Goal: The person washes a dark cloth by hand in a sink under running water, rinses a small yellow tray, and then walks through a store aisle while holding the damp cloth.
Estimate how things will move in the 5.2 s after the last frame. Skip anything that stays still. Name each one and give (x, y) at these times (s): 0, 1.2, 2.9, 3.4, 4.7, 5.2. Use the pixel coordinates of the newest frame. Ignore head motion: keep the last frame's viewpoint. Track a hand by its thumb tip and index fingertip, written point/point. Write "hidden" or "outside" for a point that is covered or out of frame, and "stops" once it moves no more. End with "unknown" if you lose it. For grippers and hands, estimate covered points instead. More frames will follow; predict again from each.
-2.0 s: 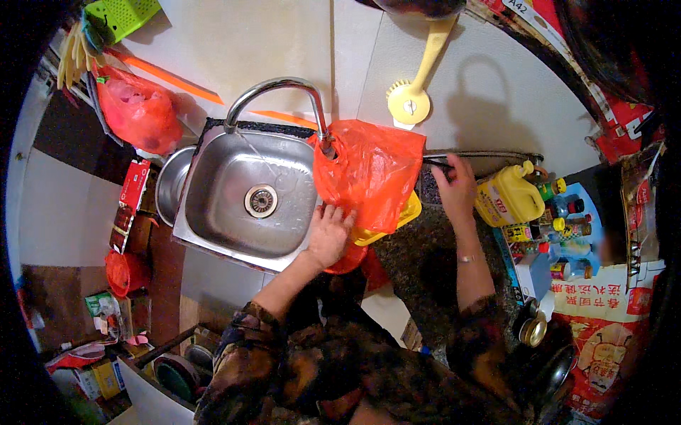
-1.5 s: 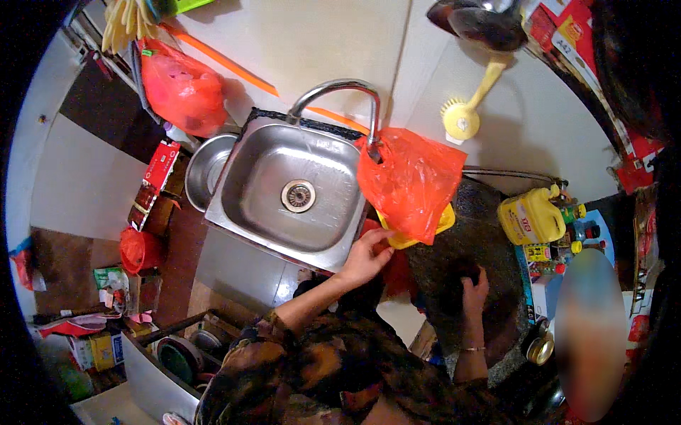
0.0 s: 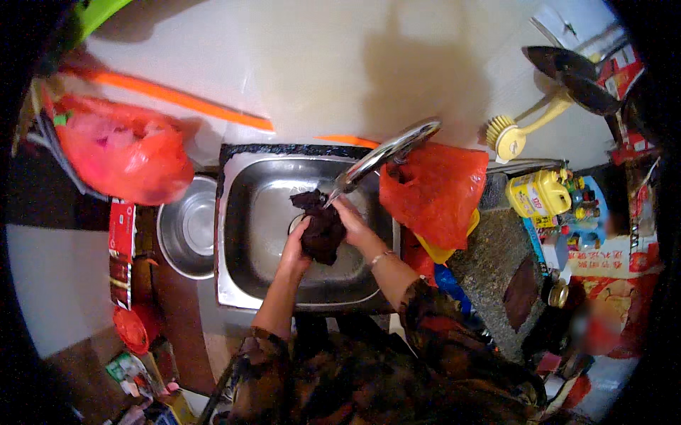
dark cloth: (320, 226) (300, 218) (299, 224) (309, 224) (307, 223) (312, 229)
left hand: (304, 219)/(315, 215) (295, 215)/(306, 209) (313, 214)/(321, 207) (318, 215)/(330, 212) (323, 219)/(330, 216) (314, 212)/(329, 214)
right hand: (326, 199)/(323, 198) (300, 214)/(306, 214) (312, 221)/(315, 213) (318, 233)/(321, 221) (317, 222)/(325, 222) (328, 235)/(329, 227)

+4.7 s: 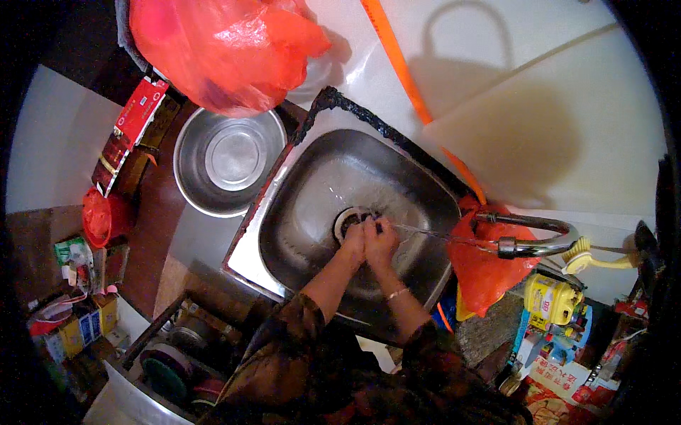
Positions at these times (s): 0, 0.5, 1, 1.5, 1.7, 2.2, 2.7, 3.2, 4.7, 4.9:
dark cloth: (368, 222) (379, 236) (383, 224) (384, 214) (379, 226) (381, 219) (364, 217) (382, 220) (392, 220) (393, 222)
left hand: (371, 219)/(377, 219) (370, 210)/(383, 220) (373, 212)/(385, 212) (374, 212)/(386, 215) (364, 205)/(381, 211) (364, 206)/(378, 209) (362, 208)/(373, 206) (363, 203)/(365, 205) (396, 204)/(409, 208) (391, 202)/(404, 208)
right hand: (368, 221)/(373, 224) (377, 243)/(381, 235) (396, 208)/(403, 199) (390, 189)/(394, 191) (374, 227)/(385, 209) (394, 197)/(394, 195) (363, 201)/(367, 203) (393, 190)/(393, 192) (391, 211)/(397, 218) (393, 204)/(399, 215)

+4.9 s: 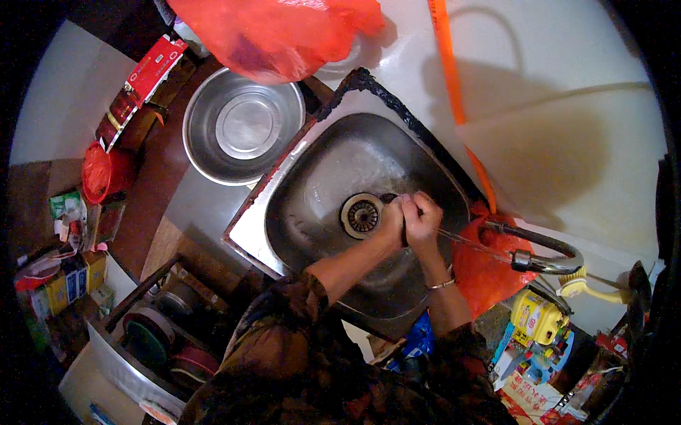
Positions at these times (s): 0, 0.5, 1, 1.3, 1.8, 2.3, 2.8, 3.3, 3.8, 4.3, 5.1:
dark cloth: (404, 215) (429, 228) (450, 294) (462, 302) (462, 302) (462, 302) (462, 302) (462, 302) (462, 302) (462, 302) (404, 263)
flat red plastic bag: (487, 266) (487, 266) (487, 266) (491, 267) (478, 255) (492, 263) (487, 258) (486, 261) (478, 256) stops
left hand: (402, 194)/(413, 202) (399, 199)/(398, 189) (402, 237)/(403, 216) (472, 226)/(469, 215) (447, 220)/(453, 213) (451, 254)/(464, 238) (433, 230)/(446, 206) (445, 239)/(451, 224) (448, 226)/(451, 217) (378, 229)/(380, 216) (385, 245)/(386, 234)
right hand: (405, 197)/(409, 209) (408, 203)/(411, 194) (408, 270)/(417, 257) (502, 299)/(509, 298) (504, 273)/(505, 271) (469, 257)/(475, 239) (465, 260)/(475, 245) (484, 292)/(490, 289) (485, 288)/(486, 288) (399, 213)/(397, 210) (383, 236)/(383, 234)

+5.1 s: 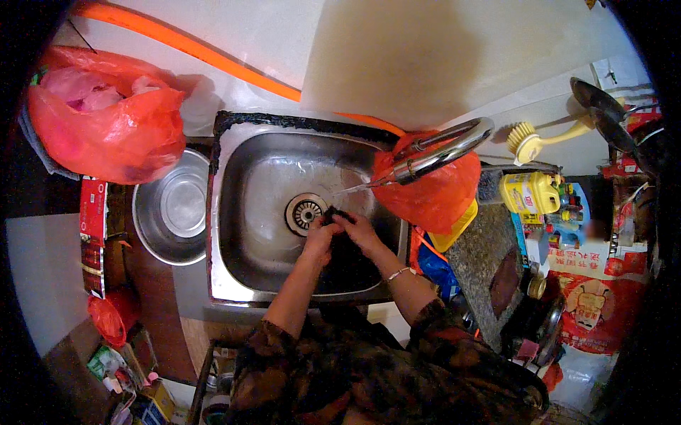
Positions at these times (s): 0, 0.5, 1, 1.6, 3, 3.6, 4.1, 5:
dark cloth: (338, 236) (320, 212) (311, 200) (311, 210) (283, 206) (246, 215) (242, 218) (254, 215)
left hand: (340, 226)/(337, 216) (310, 201)/(332, 199) (315, 197)/(322, 192) (317, 196)/(321, 194) (306, 192)/(307, 196) (274, 202)/(279, 202) (273, 206)/(278, 204) (284, 199)/(287, 199)
right hand: (337, 219)/(338, 217) (338, 197)/(342, 186) (333, 177)/(337, 167) (335, 180)/(339, 167) (381, 153)/(390, 134) (335, 201)/(336, 199) (342, 199)/(333, 181) (407, 168)/(401, 146)

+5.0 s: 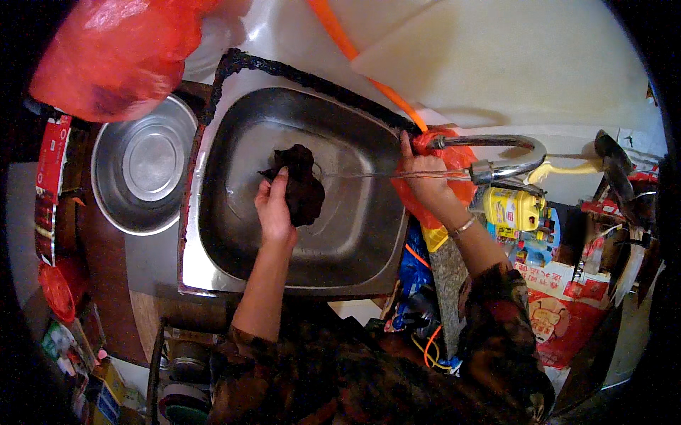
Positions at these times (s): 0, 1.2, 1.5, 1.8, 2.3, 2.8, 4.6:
dark cloth: (298, 186) (268, 184) (277, 187) (279, 190) (284, 189) (261, 199) (315, 189)
left hand: (283, 171)/(284, 171) (251, 178)/(253, 172) (259, 177)/(260, 171) (261, 180)/(263, 176) (268, 180)/(270, 177) (243, 193)/(245, 188) (309, 203)/(307, 179)
right hand: (412, 162)/(411, 138) (334, 190)/(327, 186) (355, 177)/(362, 150) (385, 155)/(413, 135) (368, 153)/(392, 122) (315, 186)/(310, 172) (325, 180)/(321, 169)

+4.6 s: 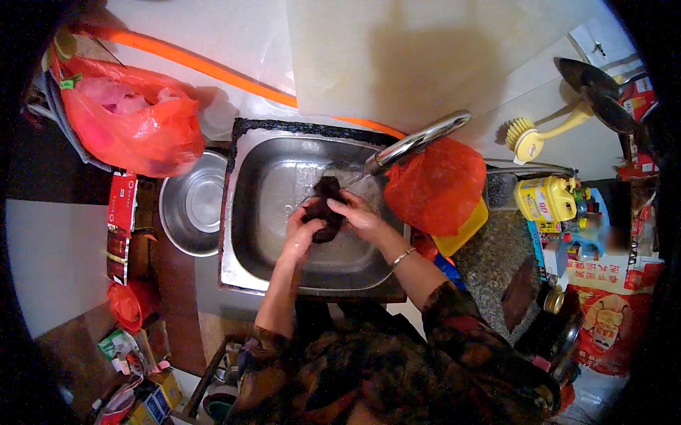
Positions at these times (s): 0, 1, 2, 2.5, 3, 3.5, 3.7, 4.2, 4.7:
dark cloth: (325, 209) (320, 204) (332, 211) (341, 194) (339, 196) (335, 208) (340, 193) (337, 201) (333, 210)
left hand: (318, 221)/(316, 202) (311, 202)/(322, 199) (313, 193)/(334, 192) (326, 193)/(340, 188) (326, 194)/(343, 191) (322, 195)/(340, 191) (323, 190)/(340, 185) stops
right hand: (332, 201)/(332, 193) (327, 201)/(325, 186) (330, 199)/(327, 186) (338, 174)/(343, 169) (331, 175)/(340, 172) (326, 188)/(333, 184) (338, 169)/(341, 163) (335, 176)/(337, 174) (323, 199)/(326, 197)

